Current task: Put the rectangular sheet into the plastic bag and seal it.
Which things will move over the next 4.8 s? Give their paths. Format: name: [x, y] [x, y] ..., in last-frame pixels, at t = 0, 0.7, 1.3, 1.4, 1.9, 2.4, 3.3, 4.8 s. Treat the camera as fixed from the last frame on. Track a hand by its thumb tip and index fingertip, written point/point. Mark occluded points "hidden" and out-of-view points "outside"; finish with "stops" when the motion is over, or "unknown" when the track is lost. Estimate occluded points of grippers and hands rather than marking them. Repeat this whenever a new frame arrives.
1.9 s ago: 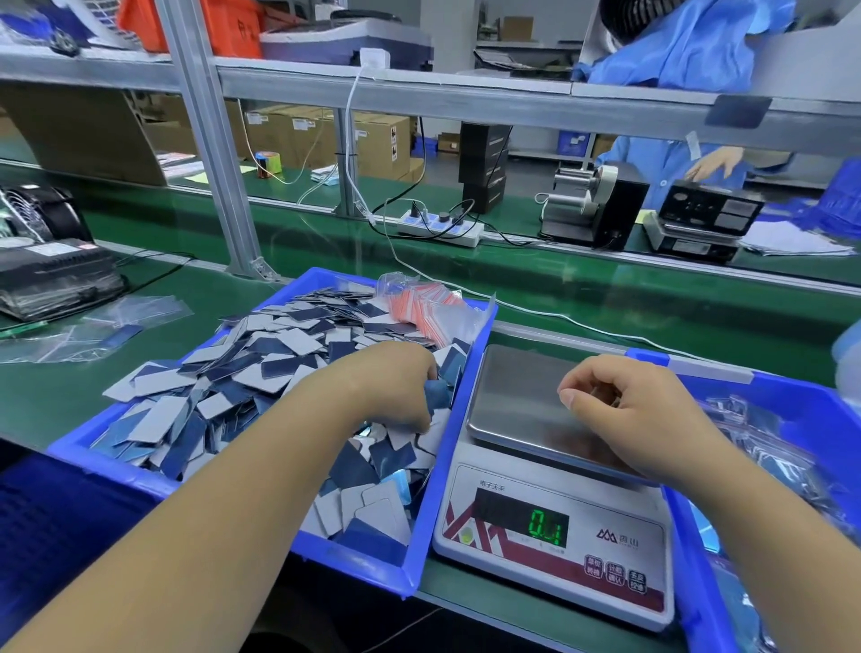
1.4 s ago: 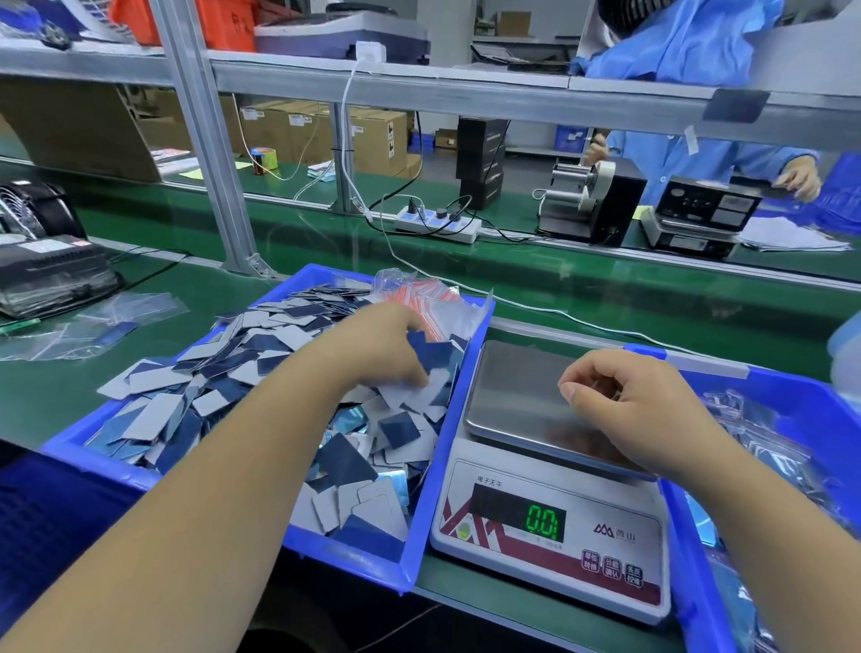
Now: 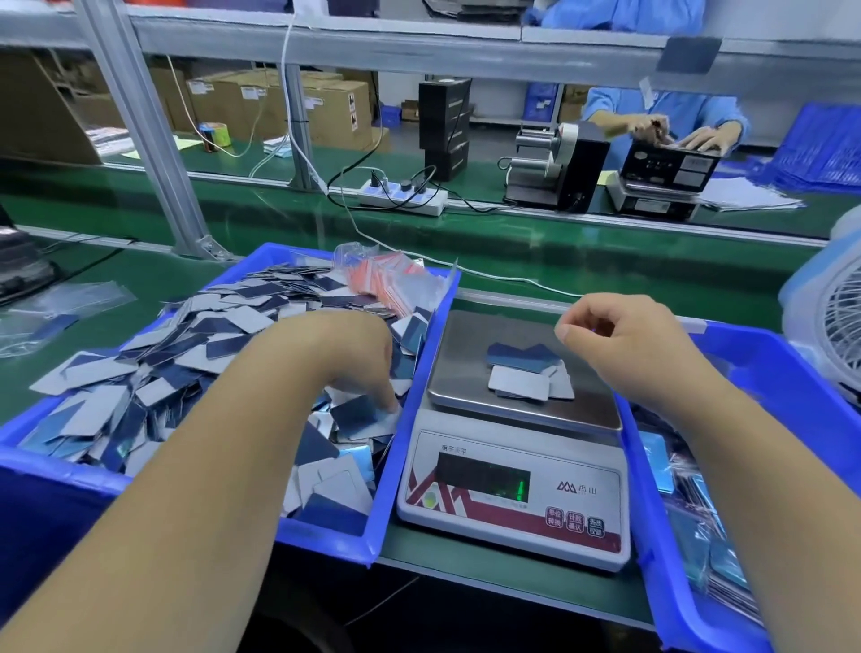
light grey rectangular sheet: hidden [379, 369] [454, 290] [485, 306] [509, 360] [509, 360] [509, 360] hidden
left hand: [396, 405]/[377, 380] [381, 377]/[372, 361] [468, 269]/[459, 265] [498, 287]/[490, 283] [433, 314]/[451, 313] [387, 408]/[364, 379] [380, 423]/[364, 407] [500, 345]/[530, 346]

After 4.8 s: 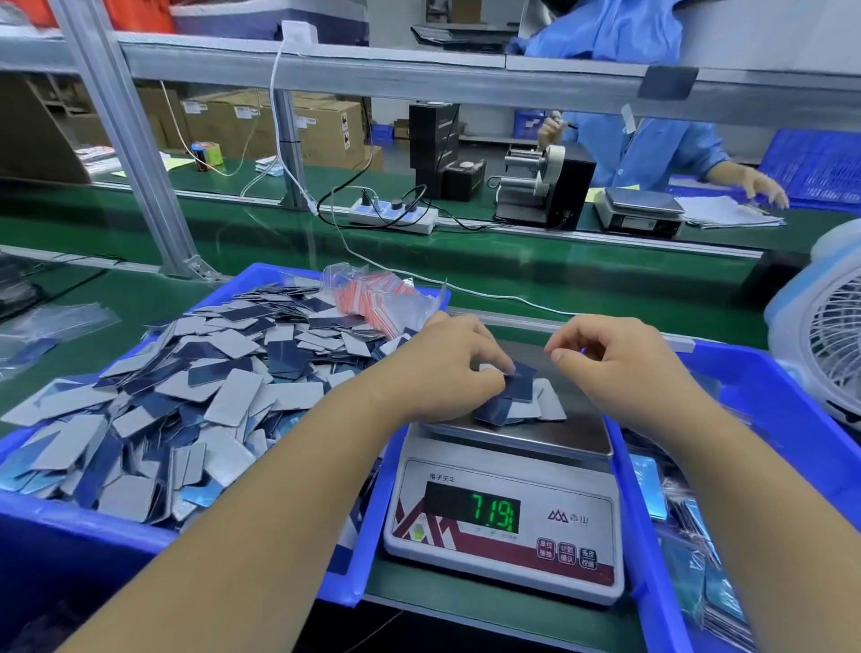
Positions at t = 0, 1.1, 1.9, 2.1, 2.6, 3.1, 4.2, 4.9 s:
stack of blue and grey rectangular sheets: [522, 397] [522, 397] [513, 393] [513, 394] [520, 394] [530, 375] [512, 347] [515, 356]
left hand: [488, 368]/[519, 369] [439, 354]/[427, 342] [500, 402]/[496, 357] [516, 394]/[482, 351] [523, 423]/[483, 383] [535, 413]/[511, 368] [517, 357]/[523, 320] [515, 366]/[530, 318]
right hand: [556, 351]/[549, 364] [510, 375]/[526, 362] [534, 353]/[544, 355] [517, 366]/[535, 363] [520, 413]/[533, 379] [534, 407]/[543, 385] [546, 377]/[529, 352] [548, 369]/[530, 360]

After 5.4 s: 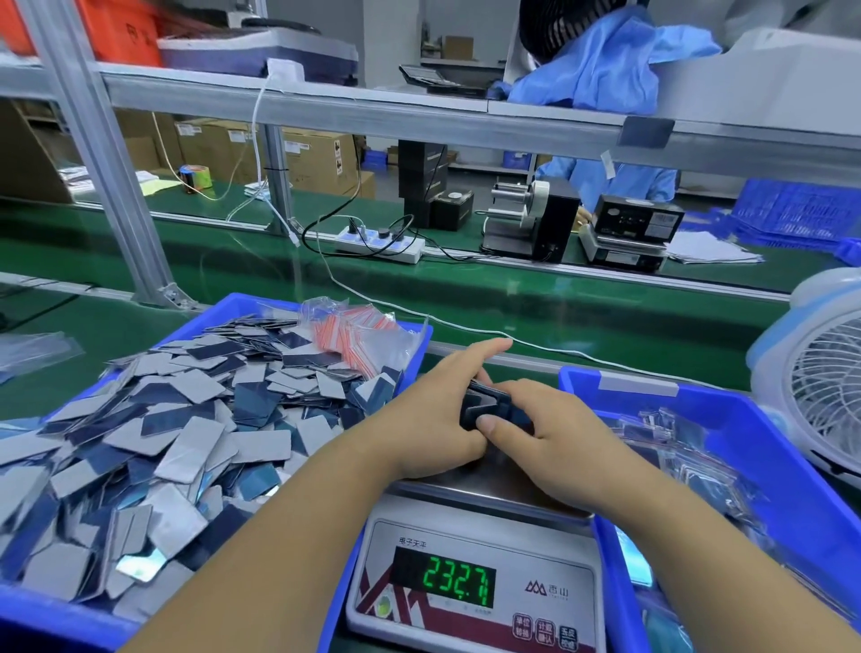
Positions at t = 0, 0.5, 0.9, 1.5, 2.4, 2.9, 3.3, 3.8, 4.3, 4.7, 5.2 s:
left hand: [484, 428]/[516, 338] [480, 420]/[502, 345] [477, 410]/[504, 345] [476, 394]/[504, 356] [479, 398]/[489, 372] [481, 373]/[490, 372] [456, 358]/[467, 357] [504, 404]/[512, 382] [502, 413]/[508, 357] [491, 396]/[513, 355] [462, 376]/[487, 370]
right hand: [480, 418]/[475, 410] [485, 413]/[480, 387] [494, 400]/[480, 382] [495, 418]/[488, 374] [491, 415]/[483, 405] [485, 416]/[480, 399] [495, 411]/[505, 415] [506, 419]/[503, 409] [505, 426]/[499, 412] [489, 429]/[472, 383] [476, 423]/[479, 408]

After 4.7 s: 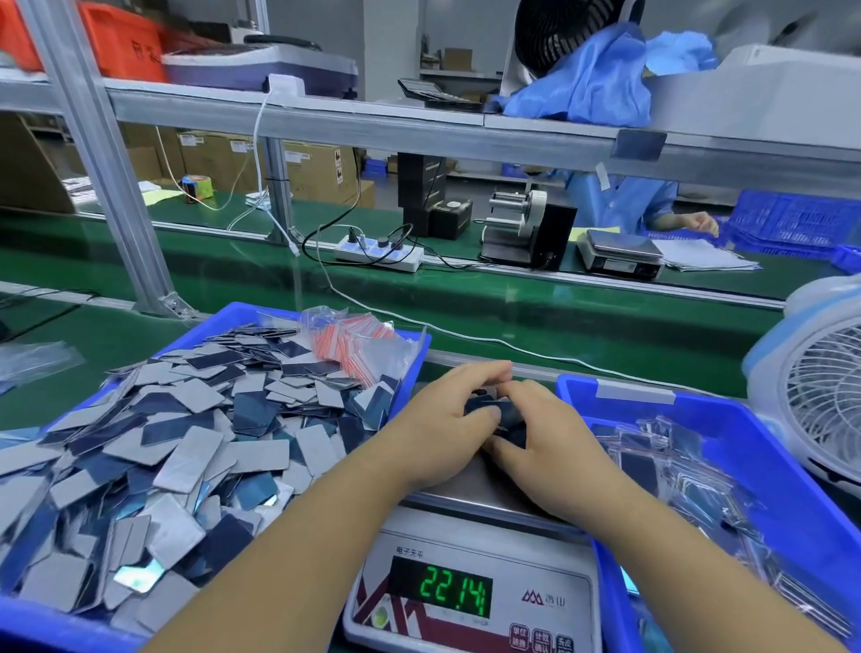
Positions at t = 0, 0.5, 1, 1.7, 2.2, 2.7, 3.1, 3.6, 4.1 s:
stack of blue and grey rectangular sheets: [496, 411] [480, 417] [481, 415] [484, 419] [473, 421] [488, 424] [494, 417] [495, 430] [498, 431]
left hand: [488, 405]/[509, 364] [459, 385]/[484, 378] [489, 386]/[500, 389] [489, 395]/[490, 388] [436, 380]/[475, 377] [458, 386]/[489, 396] [487, 411]/[487, 383] [488, 435]/[498, 414] [489, 433]/[498, 421]
right hand: [487, 438]/[470, 392] [474, 432]/[476, 417] [476, 429]/[475, 415] [474, 428]/[468, 408] [468, 429]/[460, 398] [480, 430]/[467, 400] [484, 429]/[474, 406] [526, 416]/[515, 416] [535, 431]/[523, 426]

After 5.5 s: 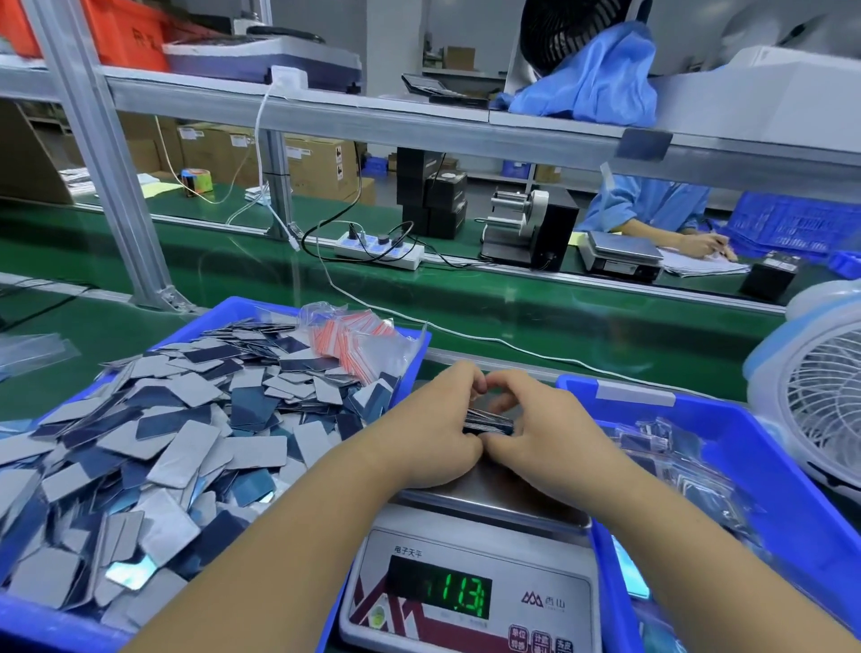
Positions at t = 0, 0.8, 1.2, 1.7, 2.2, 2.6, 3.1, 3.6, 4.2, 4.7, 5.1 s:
stack of blue and grey rectangular sheets: [490, 421] [506, 426] [503, 430] [496, 430] [498, 453] stops
small clear plastic zip bag: hidden hidden hidden hidden hidden hidden [361, 355] [506, 381] [494, 375] [449, 361] [439, 342]
left hand: [475, 433]/[489, 394] [485, 451]/[494, 381] [482, 448]/[485, 373] [448, 396]/[469, 349] [340, 361]/[355, 358] [363, 363]/[362, 377] [338, 361]/[353, 363] [472, 391]/[486, 393] [507, 411]/[515, 398] [459, 377]/[440, 408] [460, 373]/[461, 381]
right hand: [481, 433]/[471, 387] [498, 434]/[486, 390] [492, 439]/[481, 400] [499, 433]/[504, 410] [522, 407]/[516, 407] [520, 414]/[517, 423] [519, 418]/[518, 429] [494, 413]/[502, 399] [513, 398]/[527, 355] [483, 439]/[504, 452] [480, 472]/[495, 441]

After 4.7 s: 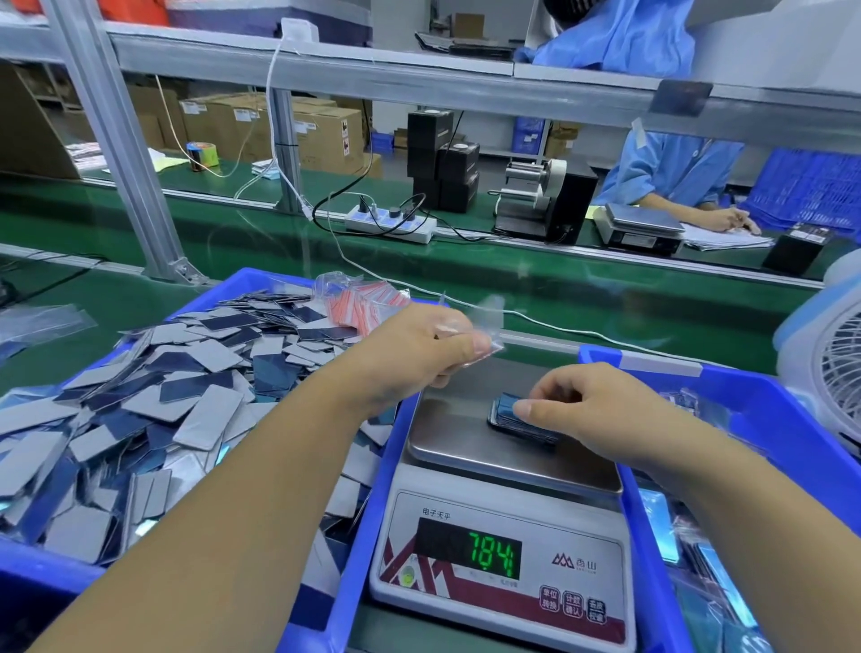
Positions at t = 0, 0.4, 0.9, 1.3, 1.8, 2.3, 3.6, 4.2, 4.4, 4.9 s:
stack of blue and grey rectangular sheets: [525, 420] [522, 424] [513, 412] [526, 361] [538, 356] [528, 371] [505, 346] [520, 396] [518, 396] [525, 404]
small clear plastic zip bag: [476, 324] [465, 305] [448, 304] [454, 304] [477, 320] [476, 316] [509, 338] [521, 383] [521, 385] [526, 393]
left hand: [486, 341]/[467, 372] [487, 337]/[488, 345] [489, 300]/[477, 338] [510, 301]/[492, 355] [513, 337]/[516, 353] [510, 349]/[524, 346] [535, 375]/[552, 342] [519, 355]/[516, 352] [508, 355]/[506, 355] [526, 360]/[525, 362]
right hand: [511, 404]/[531, 418] [507, 438]/[523, 407] [513, 411]/[508, 407] [522, 371]/[498, 345] [525, 362]/[521, 334] [512, 382]/[528, 331] [543, 347]/[548, 345] [548, 362]/[551, 364] [551, 357]/[573, 338] [540, 368]/[563, 348]

